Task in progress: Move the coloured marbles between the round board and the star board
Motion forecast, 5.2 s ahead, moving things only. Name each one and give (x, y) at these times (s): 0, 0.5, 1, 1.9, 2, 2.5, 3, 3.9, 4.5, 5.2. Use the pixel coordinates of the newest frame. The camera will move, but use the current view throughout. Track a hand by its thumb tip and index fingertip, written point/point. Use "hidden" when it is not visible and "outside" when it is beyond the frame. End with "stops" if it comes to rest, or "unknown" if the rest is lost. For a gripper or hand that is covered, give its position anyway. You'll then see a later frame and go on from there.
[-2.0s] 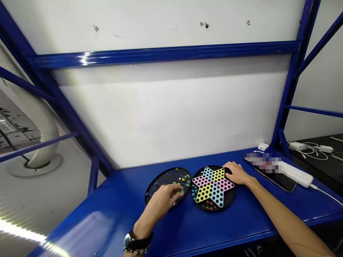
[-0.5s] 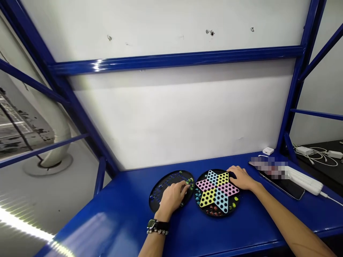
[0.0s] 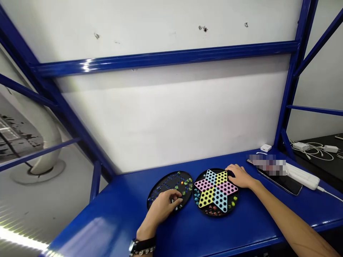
handful of yellow marbles: (176, 198) hidden hidden hidden hidden hidden (233, 196) (233, 200) stops
left hand: (181, 198)/(181, 198) (190, 185)/(192, 183) (189, 186)/(191, 184) (188, 181)/(192, 178) (188, 182)/(190, 179) (207, 181)/(206, 185) (236, 202)/(237, 193) (178, 187)/(178, 181) (163, 195)/(167, 196) (168, 199)/(168, 201)

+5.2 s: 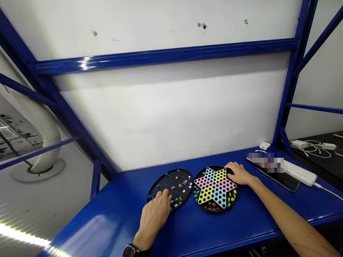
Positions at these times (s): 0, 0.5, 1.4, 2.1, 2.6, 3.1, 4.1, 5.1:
handful of dark blue marbles: hidden hidden hidden (151, 206) (174, 174) (185, 174) (201, 174) (201, 174)
left hand: (168, 195)/(168, 197) (172, 198)/(170, 206) (172, 196)/(166, 214) (155, 189)/(153, 205) (176, 164)/(179, 175) (206, 169)/(206, 172) (157, 194)/(158, 192) (175, 172)/(172, 180)

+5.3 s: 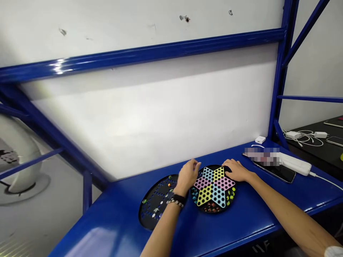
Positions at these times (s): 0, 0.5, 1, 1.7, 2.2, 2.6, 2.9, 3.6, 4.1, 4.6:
left hand: (199, 163)/(197, 168) (200, 170)/(201, 169) (168, 187)/(170, 185) (147, 200)/(151, 199) (141, 203)/(145, 198) (159, 201)/(161, 197) (170, 197)/(170, 192) (175, 204)/(173, 210) (181, 205)/(175, 212) (180, 205)/(177, 218)

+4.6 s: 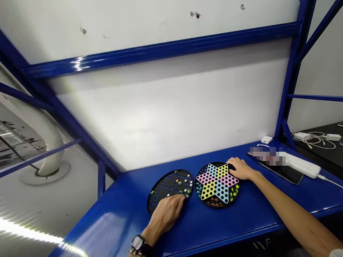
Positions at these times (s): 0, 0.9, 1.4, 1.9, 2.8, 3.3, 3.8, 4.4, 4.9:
left hand: (184, 197)/(180, 209) (190, 193)/(185, 201) (181, 177)/(179, 192) (212, 152)/(213, 162) (224, 151)/(222, 155) (223, 155)/(222, 161) (203, 159)/(207, 160) (189, 184)/(187, 188) (192, 183)/(188, 194)

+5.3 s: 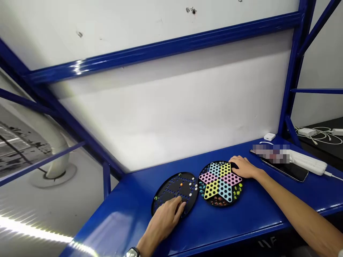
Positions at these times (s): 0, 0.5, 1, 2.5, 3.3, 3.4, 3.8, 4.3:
left hand: (184, 202)/(181, 211) (175, 195)/(173, 206) (166, 187)/(164, 194) (185, 165)/(183, 170) (234, 169)/(233, 166) (235, 170)/(233, 167) (235, 172)/(237, 167) (179, 178)/(181, 175)
right hand: (233, 167)/(228, 164) (233, 167)/(228, 164) (233, 167)/(228, 164) (232, 165)/(227, 163) (231, 156)/(231, 163) (231, 155)/(231, 163) (231, 151)/(232, 163) (228, 151)/(225, 164)

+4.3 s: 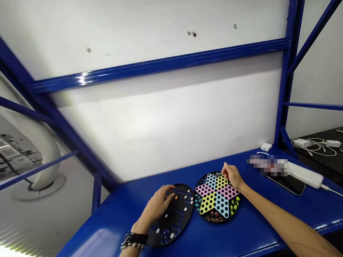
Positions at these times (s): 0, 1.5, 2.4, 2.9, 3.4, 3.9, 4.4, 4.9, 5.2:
round black board with printed game face: (169, 215) (169, 215) (167, 212) (167, 210) (194, 202) (217, 194) stops
left hand: (175, 191)/(177, 188) (202, 184)/(203, 186) unknown
right hand: (225, 162)/(223, 176) (227, 164)/(228, 178) (229, 177)/(231, 180) (226, 173)/(230, 178) (229, 164)/(224, 177) (227, 173)/(226, 171) (223, 179)/(221, 170) (222, 181)/(220, 171) (225, 175)/(228, 175)

